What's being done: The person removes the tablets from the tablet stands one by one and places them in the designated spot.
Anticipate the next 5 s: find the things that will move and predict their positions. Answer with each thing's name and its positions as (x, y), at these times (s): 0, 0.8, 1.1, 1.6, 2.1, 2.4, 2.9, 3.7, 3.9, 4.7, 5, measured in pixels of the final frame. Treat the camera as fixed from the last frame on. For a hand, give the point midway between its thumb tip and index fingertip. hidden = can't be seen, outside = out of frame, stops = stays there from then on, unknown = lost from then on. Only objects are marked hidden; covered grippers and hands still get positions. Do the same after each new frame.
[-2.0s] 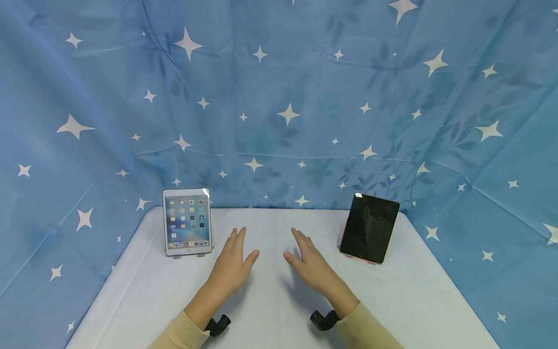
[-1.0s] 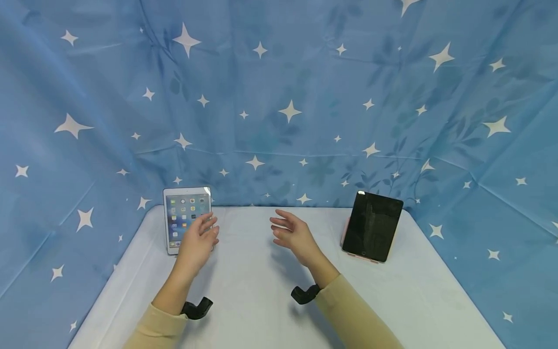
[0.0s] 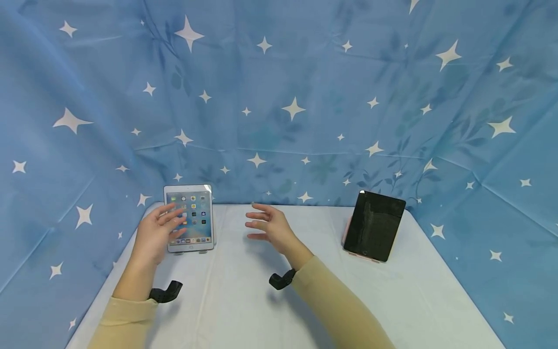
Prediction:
white tablet: (189, 219) (189, 219) (189, 219) (189, 219) (189, 218) (189, 219) (187, 220) (187, 219) (188, 221) (197, 235) (200, 242)
left hand: (179, 209) (154, 201) (155, 198) (159, 196) (161, 195) (164, 196) (165, 197) (163, 195) (165, 195) (176, 205) (180, 211)
right hand: (254, 213) (234, 202) (229, 198) (223, 196) (217, 196) (214, 196) (211, 197) (211, 194) (213, 194) (224, 205) (227, 210)

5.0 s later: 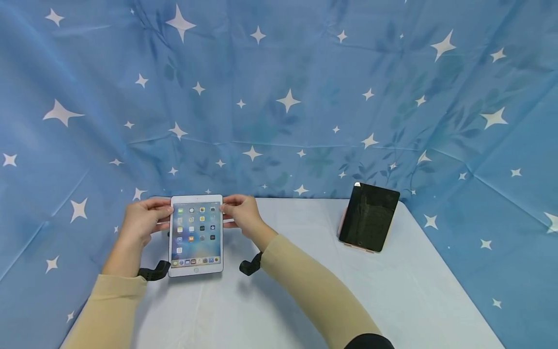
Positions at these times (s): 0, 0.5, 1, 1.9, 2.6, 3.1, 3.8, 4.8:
white tablet: (196, 236) (200, 248) (205, 257) (213, 274) (218, 280) (219, 284) (220, 288) (219, 290)
left hand: (175, 205) (179, 216) (185, 227) (196, 243) (201, 248) (203, 254) (203, 258) (201, 258)
right hand: (223, 203) (227, 215) (231, 225) (240, 243) (245, 249) (246, 253) (250, 255) (254, 256)

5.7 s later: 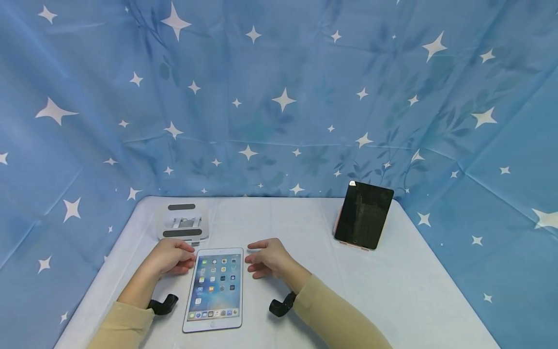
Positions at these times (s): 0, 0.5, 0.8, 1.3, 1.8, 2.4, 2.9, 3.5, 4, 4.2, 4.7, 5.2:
left hand: (196, 254) (213, 249) (227, 244) (251, 244) (269, 239) (290, 233) (306, 230) (318, 224) (322, 217) (323, 215) (331, 210) (337, 204)
right hand: (252, 255) (262, 253) (272, 254) (291, 256) (317, 254) (349, 252) (371, 251) (391, 242) (395, 231) (396, 227) (402, 217) (403, 211)

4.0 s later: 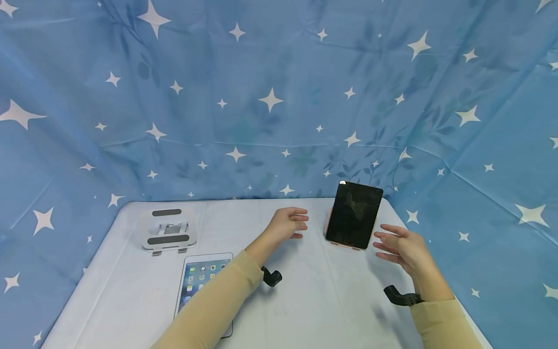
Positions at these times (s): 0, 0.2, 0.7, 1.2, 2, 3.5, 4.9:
left hand: (312, 219) (314, 216) (321, 211) (327, 205) (336, 194) (344, 194) (342, 194)
right hand: (385, 231) (386, 226) (392, 216) (392, 209) (389, 202) (384, 200) (382, 201)

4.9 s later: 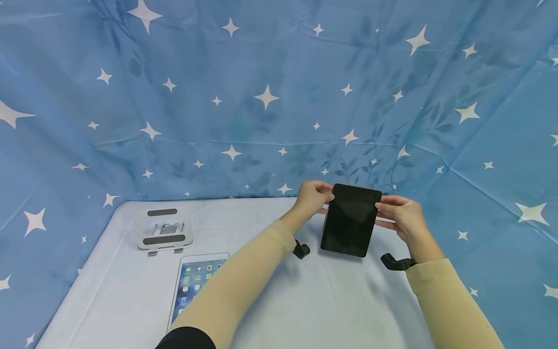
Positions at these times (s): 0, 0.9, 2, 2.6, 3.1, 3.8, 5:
black tablet: (350, 220) (345, 233) (341, 246) (336, 253) (332, 262) (327, 270) (320, 281)
left hand: (340, 192) (333, 203) (325, 215) (320, 224) (315, 233) (310, 241) (303, 252)
right hand: (380, 200) (373, 210) (365, 221) (361, 228) (357, 236) (351, 244) (343, 255)

